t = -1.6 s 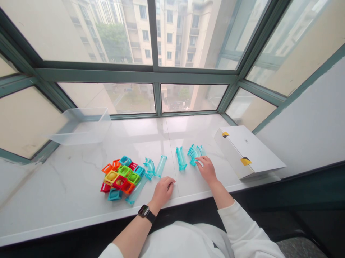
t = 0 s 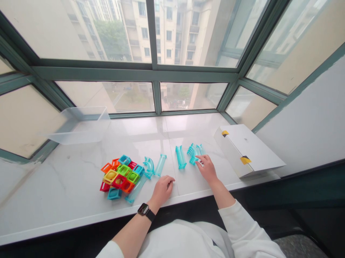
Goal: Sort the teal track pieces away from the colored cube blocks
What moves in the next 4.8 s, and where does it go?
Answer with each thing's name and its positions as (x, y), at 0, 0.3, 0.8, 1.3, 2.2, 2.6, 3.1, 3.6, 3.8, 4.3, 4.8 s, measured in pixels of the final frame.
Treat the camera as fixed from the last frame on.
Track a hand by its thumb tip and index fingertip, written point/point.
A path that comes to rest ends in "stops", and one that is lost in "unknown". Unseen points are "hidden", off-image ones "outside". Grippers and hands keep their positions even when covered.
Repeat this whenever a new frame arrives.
straight teal track piece: (160, 165) (160, 165) (160, 165) (160, 165) (161, 164) (164, 168) (166, 169) (166, 174) (170, 174) (175, 178) (185, 171)
left hand: (171, 182)/(175, 183) (171, 182)/(175, 183) (171, 182)/(175, 183) (173, 181)/(173, 186) (157, 182)/(159, 181) (160, 183)/(162, 175) (160, 183)/(160, 173) (166, 179)/(170, 177) (170, 180)/(175, 180) (180, 186)/(183, 180) (184, 188)/(185, 179)
right hand: (197, 161)/(195, 157) (197, 161)/(195, 157) (197, 161)/(196, 156) (182, 184)/(179, 182) (163, 177)/(160, 176) (168, 180)/(166, 179) (174, 179)/(177, 177) (172, 191)/(173, 188) (172, 190)/(173, 195) (180, 184)/(177, 194) (189, 184)/(186, 185)

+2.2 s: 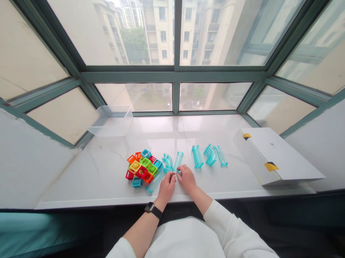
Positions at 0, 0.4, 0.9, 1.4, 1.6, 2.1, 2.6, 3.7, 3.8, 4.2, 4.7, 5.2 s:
straight teal track piece: (178, 161) (181, 165) (184, 165) (185, 169) (189, 170) (194, 174) (204, 169) (205, 167) (204, 166) (204, 163) (202, 152) (199, 153)
left hand: (174, 176)/(176, 176) (177, 178)/(178, 170) (177, 178)/(177, 168) (185, 174)/(188, 173) (189, 175)/(193, 176) (200, 182)/(201, 177) (202, 184)/(204, 176) (204, 184)/(207, 178) (203, 182)/(205, 177) (202, 177)/(202, 172) (200, 166)/(200, 161) (198, 163)/(198, 162)
right hand: (179, 173)/(176, 171) (184, 177)/(182, 175) (192, 175)/(194, 174) (190, 185)/(191, 183) (191, 184)/(191, 189) (199, 180)/(195, 189) (207, 181)/(204, 182) (207, 183)/(205, 184) (207, 185)/(204, 178) (208, 179)/(203, 177) (206, 164)/(202, 162) (204, 162)/(200, 160)

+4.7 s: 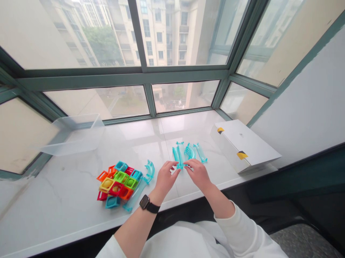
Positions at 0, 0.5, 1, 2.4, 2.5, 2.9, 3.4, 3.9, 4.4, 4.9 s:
long teal track piece: (135, 196) (135, 196) (135, 196) (135, 196) (135, 196) (135, 196) (135, 196) (137, 193) (137, 198) (136, 187)
left hand: (180, 170)/(180, 164) (178, 166)/(178, 165) (177, 166)/(178, 165) (177, 167)/(178, 165) (177, 167)/(178, 165) (177, 167)/(178, 165) (166, 180)/(166, 185) (131, 208)/(134, 204) (133, 212)/(133, 201) (133, 203)/(132, 198)
right hand: (186, 166)/(182, 165) (185, 164)/(180, 163) (184, 164)/(180, 162) (185, 164)/(180, 163) (185, 164)/(181, 163) (184, 165)/(181, 161) (182, 177)/(177, 177) (174, 187)/(170, 189) stops

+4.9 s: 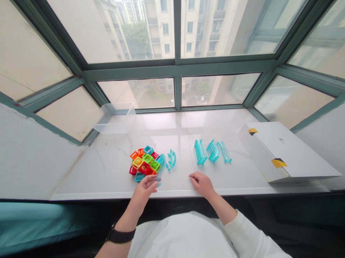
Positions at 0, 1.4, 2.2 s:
long teal track piece: (160, 169) (189, 170) (196, 170)
left hand: (158, 181)/(156, 177) (191, 170)/(191, 167) (183, 160)/(193, 166)
right hand: (192, 177)/(189, 178) (196, 188)/(192, 186) (207, 181)/(202, 173)

